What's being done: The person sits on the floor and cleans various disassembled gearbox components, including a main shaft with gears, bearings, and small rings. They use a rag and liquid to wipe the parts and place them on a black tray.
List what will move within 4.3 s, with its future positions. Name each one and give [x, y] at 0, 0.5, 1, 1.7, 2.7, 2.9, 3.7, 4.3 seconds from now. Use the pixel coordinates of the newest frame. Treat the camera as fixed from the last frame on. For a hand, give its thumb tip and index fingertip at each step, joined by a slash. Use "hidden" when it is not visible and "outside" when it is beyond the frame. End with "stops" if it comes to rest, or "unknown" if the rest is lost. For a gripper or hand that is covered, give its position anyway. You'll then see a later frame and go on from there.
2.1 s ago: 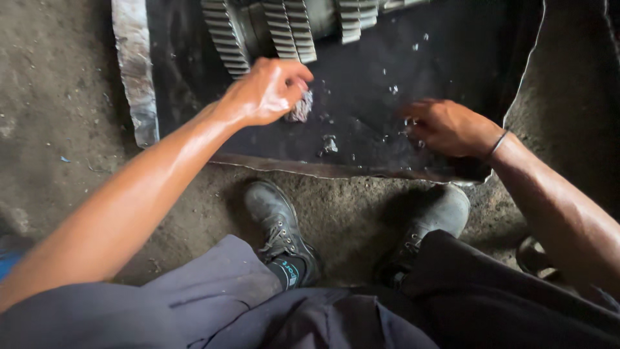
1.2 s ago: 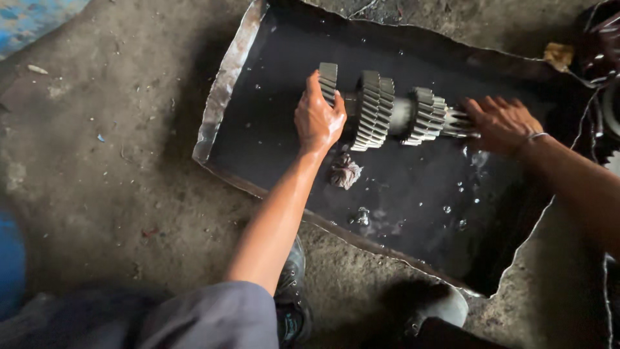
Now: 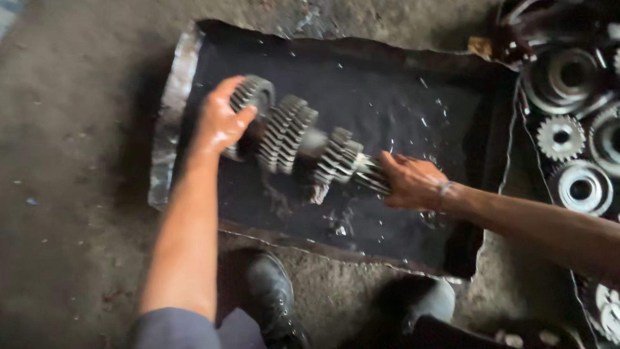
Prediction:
steel gear shaft: [310, 144] [295, 156] [290, 155] [284, 158] [284, 160] stops
left hand: [252, 106]/[242, 77] [236, 115]/[229, 101] [235, 116]/[228, 104] [228, 118]/[220, 111] [226, 118]/[216, 115] [228, 117]/[215, 116] [224, 121]/[214, 120] [227, 123]/[218, 121]
right hand: [386, 196]/[384, 163] [358, 216]/[360, 180] [349, 217]/[355, 183] [392, 159]/[367, 131] [400, 122]/[388, 108] [417, 134]/[405, 119] [431, 140]/[431, 117] [464, 125]/[454, 118]

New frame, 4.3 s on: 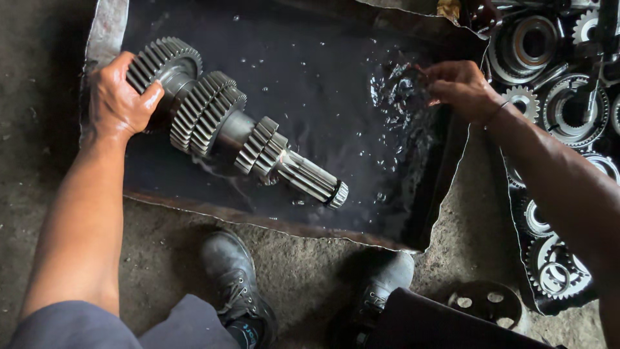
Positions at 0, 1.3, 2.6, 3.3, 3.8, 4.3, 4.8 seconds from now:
steel gear shaft: [235, 131] [254, 128] stops
thin metal ring: [409, 85] [406, 103] [382, 138] [377, 147] stops
left hand: [156, 84]/[144, 81] [284, 81]/[276, 60] [379, 124]/[373, 130] [375, 137]/[369, 141] stops
right hand: [433, 87]/[423, 78] [438, 108]/[428, 103] [406, 136]/[402, 144] [398, 135]/[389, 129] [400, 131]/[395, 136] [397, 133]/[389, 134] [404, 136]/[398, 135]

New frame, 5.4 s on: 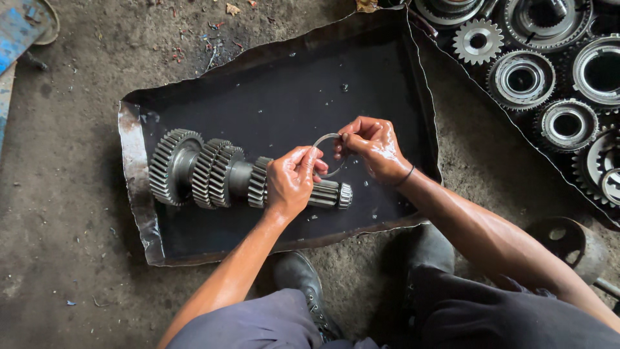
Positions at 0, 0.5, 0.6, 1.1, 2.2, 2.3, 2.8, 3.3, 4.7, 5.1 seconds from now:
thin metal ring: [328, 155] [325, 154] [324, 154] [321, 148] [330, 157] [322, 154] [332, 161] [316, 148] [320, 154] [320, 147]
left hand: [315, 149]/[321, 154] [310, 152]/[318, 155] [308, 152]/[317, 154] [302, 148]/[312, 152] [314, 156]/[321, 160] [306, 153]/[315, 157] [319, 160]/[325, 164] [298, 149]/[308, 153] [304, 147]/[309, 143] [302, 142]/[307, 138]
right hand: [345, 136]/[343, 139] [345, 136]/[343, 141] [344, 138]/[343, 144] [362, 130]/[357, 132] [350, 146]/[352, 150] [354, 144]/[356, 149] [346, 146]/[348, 148] [356, 154]/[356, 156] [353, 148]/[346, 155] [333, 162]/[322, 161]

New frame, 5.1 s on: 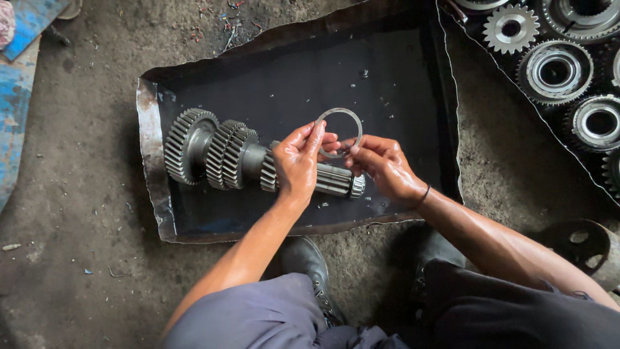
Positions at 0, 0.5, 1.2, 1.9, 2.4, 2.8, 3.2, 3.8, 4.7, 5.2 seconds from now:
thin metal ring: [339, 133] [345, 158] [328, 157] [319, 150] [320, 151] [313, 151] [317, 146] [334, 144] [351, 143] [375, 135]
left hand: [321, 128]/[326, 123] [340, 135]/[337, 154] [308, 137]/[317, 159] [294, 134]/[306, 153] [296, 134]/[308, 152] [294, 137]/[307, 149] [302, 137]/[317, 146] [341, 168]/[341, 155] [338, 142]/[341, 134] [337, 159]/[332, 148]
right hand: [352, 150]/[341, 148] [360, 145]/[353, 156] [349, 154]/[340, 163] [358, 148]/[350, 150] [357, 142]/[355, 147] [469, 103]/[469, 103] [509, 143]/[513, 149] [419, 132]/[420, 129] [363, 141]/[361, 138] [386, 144]/[387, 137]

